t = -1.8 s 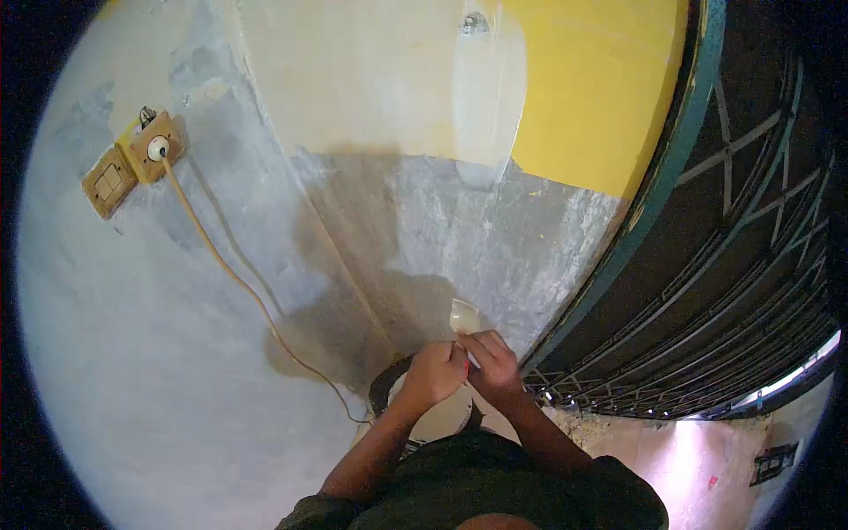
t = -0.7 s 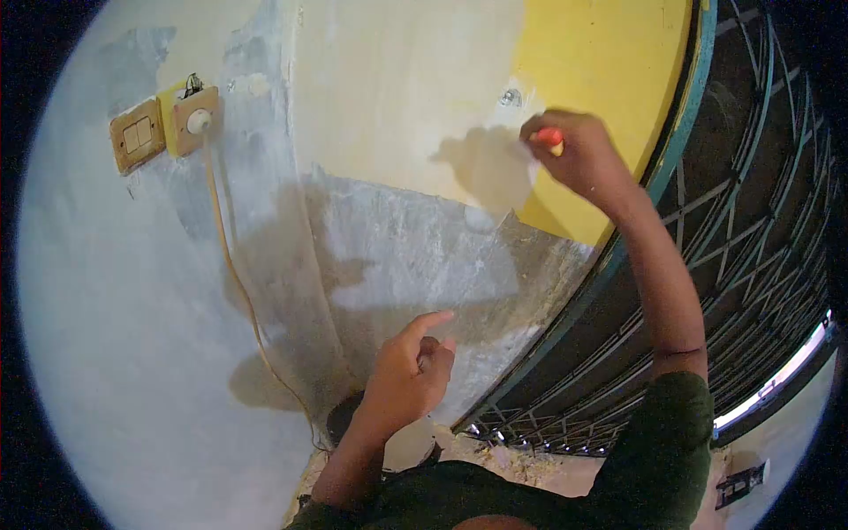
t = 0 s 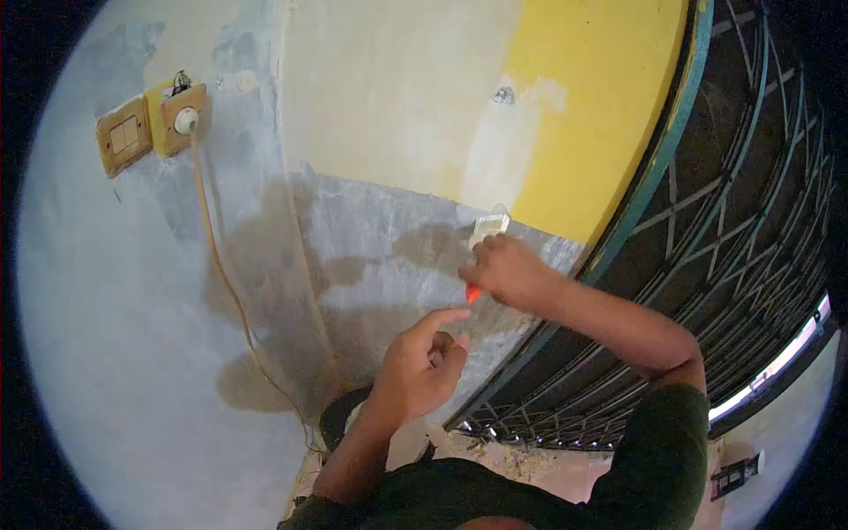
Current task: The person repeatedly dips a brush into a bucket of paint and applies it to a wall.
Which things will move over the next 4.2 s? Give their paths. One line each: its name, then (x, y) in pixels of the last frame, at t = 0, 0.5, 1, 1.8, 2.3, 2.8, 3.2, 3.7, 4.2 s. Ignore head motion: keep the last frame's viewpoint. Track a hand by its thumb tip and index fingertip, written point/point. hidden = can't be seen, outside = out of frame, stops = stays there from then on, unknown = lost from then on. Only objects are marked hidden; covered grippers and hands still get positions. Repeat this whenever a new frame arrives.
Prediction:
paintbrush with orange-tipped handle: (482, 254) (550, 46) (514, 164) (504, 112) (522, 26) (483, 250) (554, 62) (467, 272) (444, 152)
left hand: (463, 345)/(463, 318) (501, 249)/(497, 208) (470, 263)/(466, 224) (479, 296)/(481, 257) (475, 317)/(477, 278) (454, 358)/(462, 325) (466, 378)/(471, 345) (455, 412)/(464, 380) (448, 418)/(454, 395)
right hand: (489, 275)/(480, 264) (558, 66)/(546, 55) (521, 172)/(508, 163) (516, 130)/(501, 121) (538, 42)/(525, 34) (500, 263)/(489, 254) (559, 91)/(546, 82) (475, 282)/(472, 273) (444, 182)/(439, 173)

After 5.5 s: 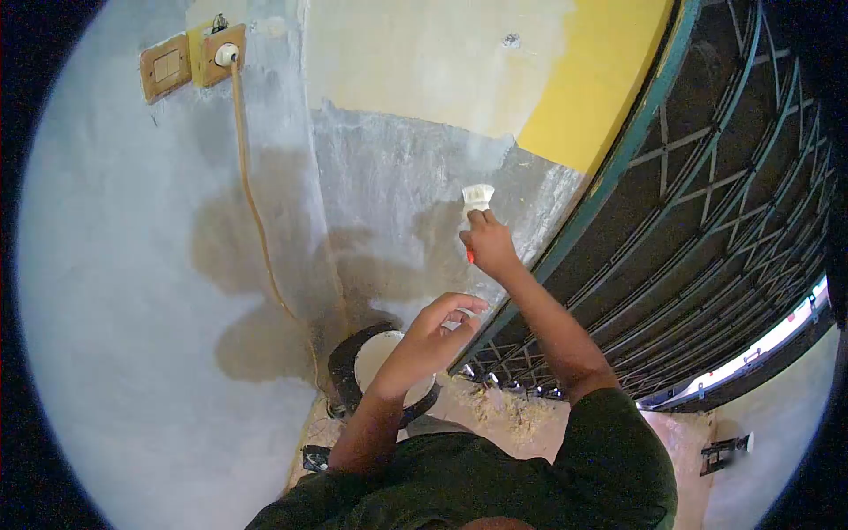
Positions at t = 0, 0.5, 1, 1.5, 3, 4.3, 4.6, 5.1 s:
paintbrush with orange-tipped handle: (474, 221) (548, 56) (494, 222) (557, 43) (509, 218) (537, 145) (501, 186) (563, 121)
left hand: (478, 322)/(482, 308) (502, 331)/(508, 314) (498, 322)/(505, 305) (502, 288)/(514, 268) (515, 268)/(512, 274) (481, 255)/(479, 275) (499, 284)/(494, 301) (501, 302)/(497, 318)
right hand: (471, 239)/(469, 235) (546, 80)/(539, 71) (489, 245)/(489, 239) (558, 55)/(555, 50) (504, 243)/(501, 222) (532, 152)/(514, 164) (498, 185)/(481, 200) (566, 112)/(582, 116)

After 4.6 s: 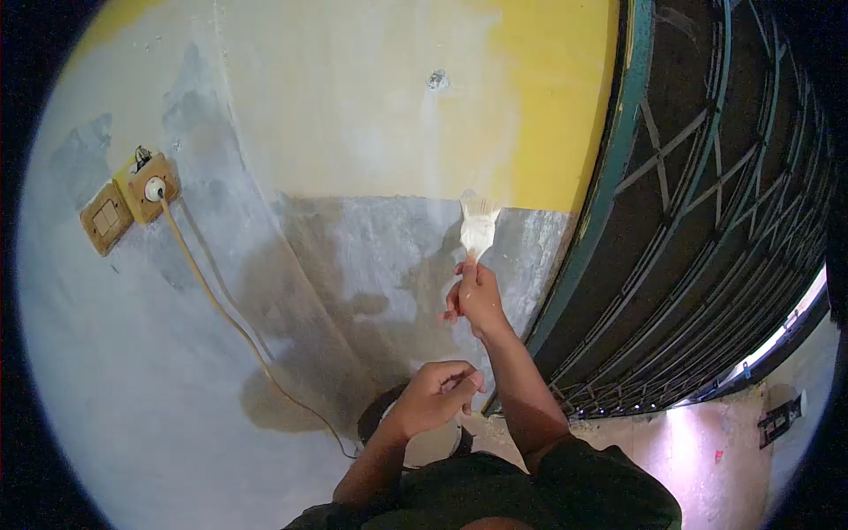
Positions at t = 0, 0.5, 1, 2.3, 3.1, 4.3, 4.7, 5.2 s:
paintbrush with orange-tipped handle: (473, 252) (517, 170) (464, 178) (482, 158) (493, 170) (491, 216) (475, 156) (451, 116)
left hand: (478, 379)/(477, 393) (476, 406)/(477, 418) (461, 380)/(467, 367) (437, 362)/(448, 349) (473, 365)/(483, 357) (459, 333)/(439, 290) (450, 336)/(424, 288) (452, 346)/(425, 299)
right hand: (468, 254)/(455, 272) (519, 156)/(540, 157) (483, 217)/(485, 200) (483, 160)/(487, 151) (499, 216)/(502, 199) (508, 255)/(500, 238) (486, 161)/(472, 157) (454, 158)/(447, 145)

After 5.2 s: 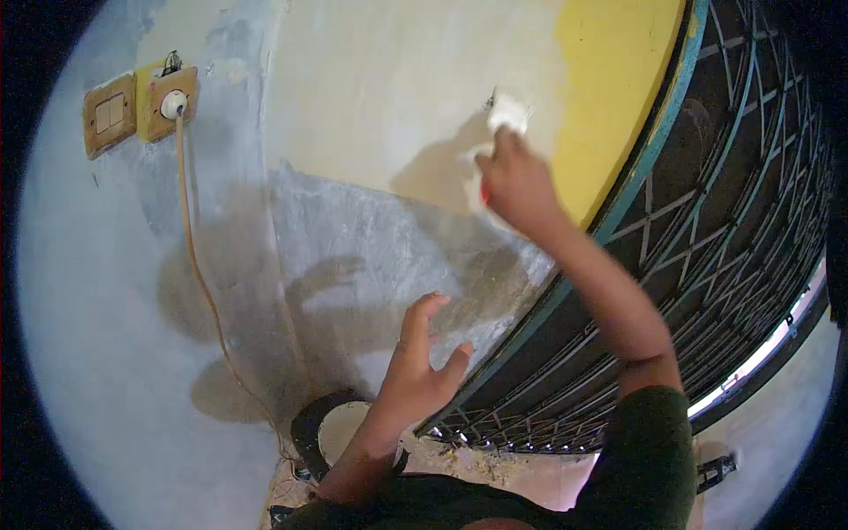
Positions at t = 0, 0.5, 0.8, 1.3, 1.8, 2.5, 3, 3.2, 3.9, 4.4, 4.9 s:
paintbrush with orange-tipped handle: (501, 140) (453, 264) (528, 113) (495, 263) (570, 107) (515, 202) (551, 25) (519, 94) (388, 433) (392, 468) (359, 456)
left hand: (463, 349)/(444, 300) (445, 395)/(422, 343) (458, 401)/(440, 346) (485, 389)/(469, 339) (505, 339)/(492, 278) (533, 296)/(521, 230) (516, 359)/(505, 292) (502, 386)/(488, 322) (405, 492)/(397, 470) (357, 492)/(353, 482) (363, 489)/(360, 478)
right hand: (492, 178)/(489, 164) (459, 278)/(450, 267) (541, 130)/(526, 122) (498, 298)/(490, 285) (578, 105)/(571, 103) (531, 230)/(518, 219) (558, 43)/(545, 38) (529, 115)/(516, 108) (404, 434)/(402, 426) (383, 463)/(383, 468) (359, 448)/(354, 451)

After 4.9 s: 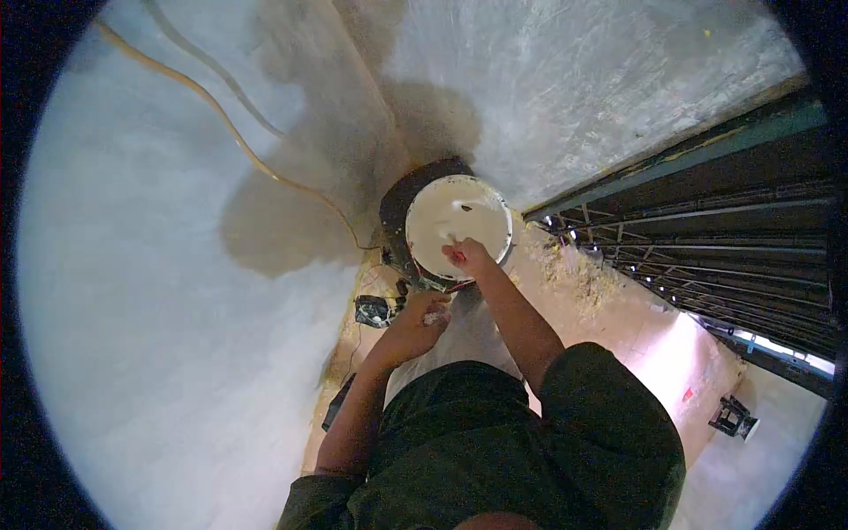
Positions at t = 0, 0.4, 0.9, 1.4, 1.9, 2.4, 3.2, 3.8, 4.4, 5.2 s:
paintbrush with orange-tipped handle: (453, 249) (465, 225) (453, 226) (446, 225) (448, 244) (488, 205) hidden (824, 279) hidden hidden
left hand: (445, 319)/(445, 298) (442, 306)/(442, 287) (439, 301)/(437, 285) (444, 310)/(444, 294) (460, 316)/(459, 296) (497, 291)/(489, 280) (721, 465)/(725, 432) (749, 449)/(749, 422) unknown
right hand: (454, 238)/(447, 242) (465, 220)/(459, 225) (450, 224)/(445, 228) (441, 226)/(444, 229) (457, 249)/(449, 245) (499, 259)/(488, 228) (764, 438)/(784, 319) (742, 294)/(814, 289) unknown

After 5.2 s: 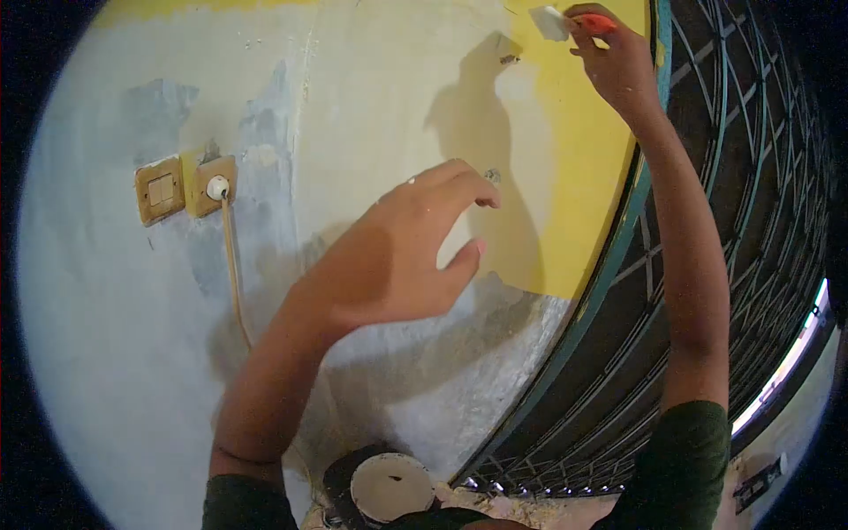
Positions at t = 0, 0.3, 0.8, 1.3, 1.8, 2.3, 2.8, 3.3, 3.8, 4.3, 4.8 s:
paintbrush with orange-tipped handle: (572, 24) (532, 21) (533, 76) (521, 36) (514, 35) (520, 122) outside (516, 137) (515, 2) (500, 136) (539, 7)
left hand: (473, 239)/(496, 202) (495, 233)/(511, 194) (490, 241)/(502, 212) (471, 248)/(481, 216) (483, 260)/(496, 227) (485, 275)/(500, 239) (492, 286)/(505, 249) (520, 287)/(535, 254) (504, 293)/(516, 254) (482, 264)/(494, 233) (497, 282)/(512, 251)
right hand: (579, 19)/(574, 15) (531, 27)/(535, 22) (534, 87)/(526, 80) (517, 35)/(517, 34) (519, 36)/(514, 35) (520, 127)/(514, 127) outside (526, 141)/(518, 142) (516, 3)/(509, 7) (521, 149)/(512, 145) (539, 15)/(531, 15)

